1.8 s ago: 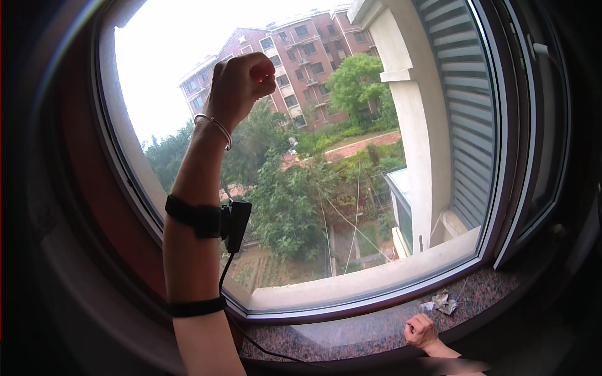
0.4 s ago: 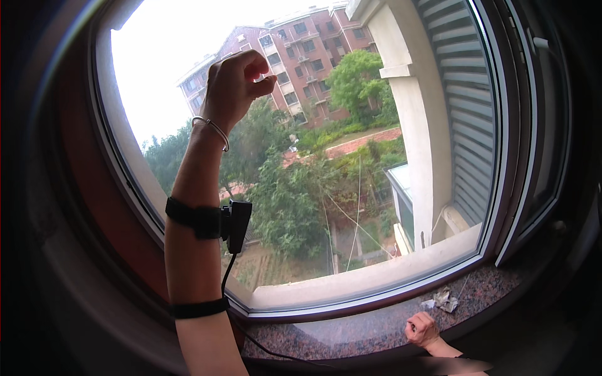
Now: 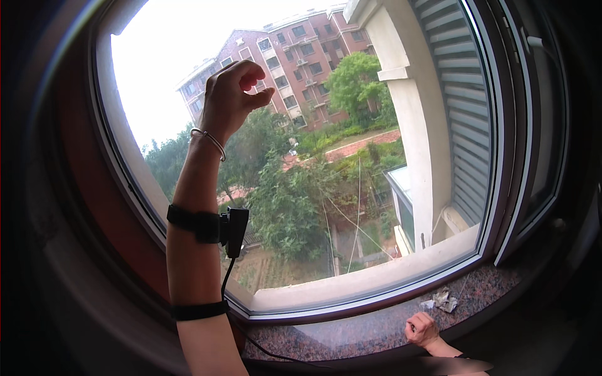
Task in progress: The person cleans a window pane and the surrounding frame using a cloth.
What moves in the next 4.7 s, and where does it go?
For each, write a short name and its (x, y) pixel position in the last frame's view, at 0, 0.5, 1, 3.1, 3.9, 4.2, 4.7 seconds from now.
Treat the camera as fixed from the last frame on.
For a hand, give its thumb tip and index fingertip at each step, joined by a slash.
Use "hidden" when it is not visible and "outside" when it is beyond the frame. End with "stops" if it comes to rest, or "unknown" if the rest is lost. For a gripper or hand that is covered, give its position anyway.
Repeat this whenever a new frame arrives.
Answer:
left hand: (268, 86)/(259, 77) (269, 86)/(259, 78) (267, 84)/(259, 77) (256, 80)/(249, 78) (267, 86)/(267, 90) (385, 256)/(386, 257) (390, 284)/(398, 286)

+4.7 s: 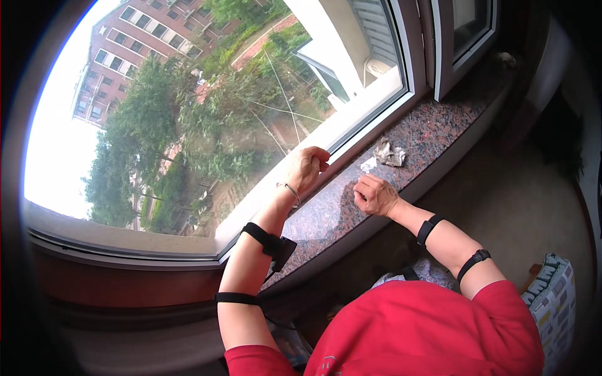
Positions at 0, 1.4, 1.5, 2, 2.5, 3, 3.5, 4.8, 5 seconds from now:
left hand: (315, 158)/(326, 156) (68, 78)/(64, 81) stops

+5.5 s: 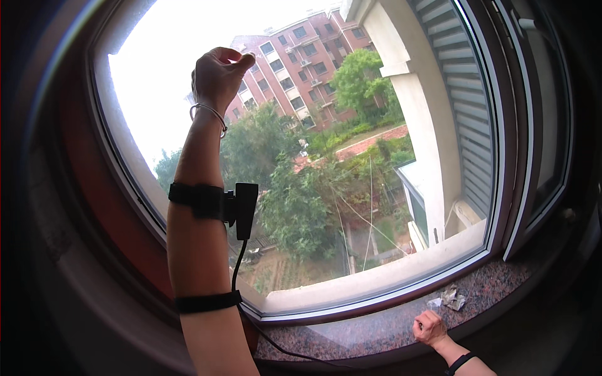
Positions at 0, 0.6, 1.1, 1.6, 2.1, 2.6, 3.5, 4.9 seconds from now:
left hand: (257, 57)/(236, 60) (259, 57)/(237, 62) (258, 57)/(236, 64) (257, 58)/(236, 63) (245, 54)/(230, 59) (241, 51)/(232, 58) (268, 86)/(251, 66) (256, 76)/(243, 70)

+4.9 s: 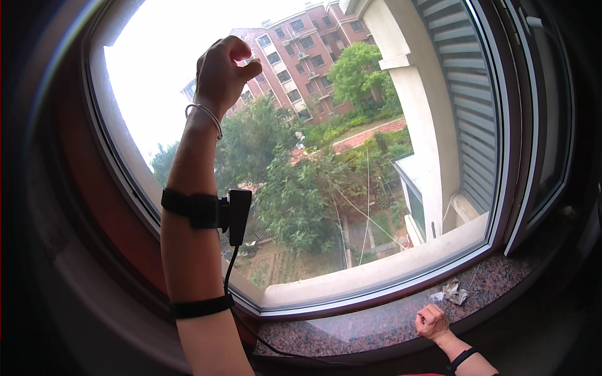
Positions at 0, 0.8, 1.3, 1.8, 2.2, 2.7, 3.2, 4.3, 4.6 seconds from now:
small crumpled grey wad: hidden hidden hidden hidden hidden hidden (323, 87) (276, 49) (274, 41)
left hand: (258, 62)/(245, 56) (253, 76)/(249, 59) (249, 77)/(246, 66) (244, 71)/(244, 61) (259, 83)/(250, 65) (256, 95)/(239, 70) (286, 158)/(228, 119) stops
right hand: (420, 316)/(421, 315) (421, 315)/(422, 315) (421, 315)/(422, 315) (421, 315)/(422, 315) (421, 316)/(422, 315) (420, 312)/(418, 310) (308, 103)/(300, 81) (274, 67)/(266, 46) (272, 64)/(267, 45)

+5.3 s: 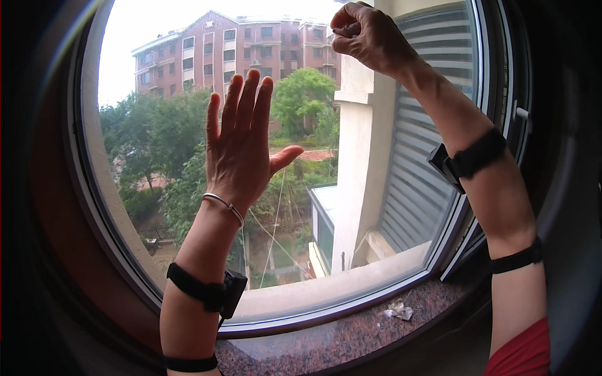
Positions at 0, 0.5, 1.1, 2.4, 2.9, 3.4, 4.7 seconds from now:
right hand: (336, 47)/(339, 31) (332, 44)/(337, 26) (333, 54)/(337, 32) (337, 52)/(337, 35) (339, 27)/(337, 30) (331, 19)/(328, 27) (338, 50)/(337, 38)

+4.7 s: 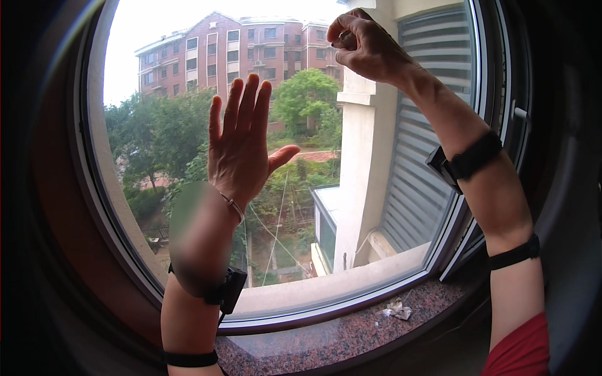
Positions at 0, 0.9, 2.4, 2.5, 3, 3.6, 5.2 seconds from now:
small crumpled grey wad: (345, 40) (353, 57) (274, 42) (274, 44) (276, 43) (276, 39) (284, 31)
right hand: (334, 52)/(333, 39) (333, 57)/(333, 50) (258, 57)/(264, 40) (258, 58)/(264, 41) (261, 59)/(266, 42) (262, 57)/(269, 41) (268, 44)/(275, 36)

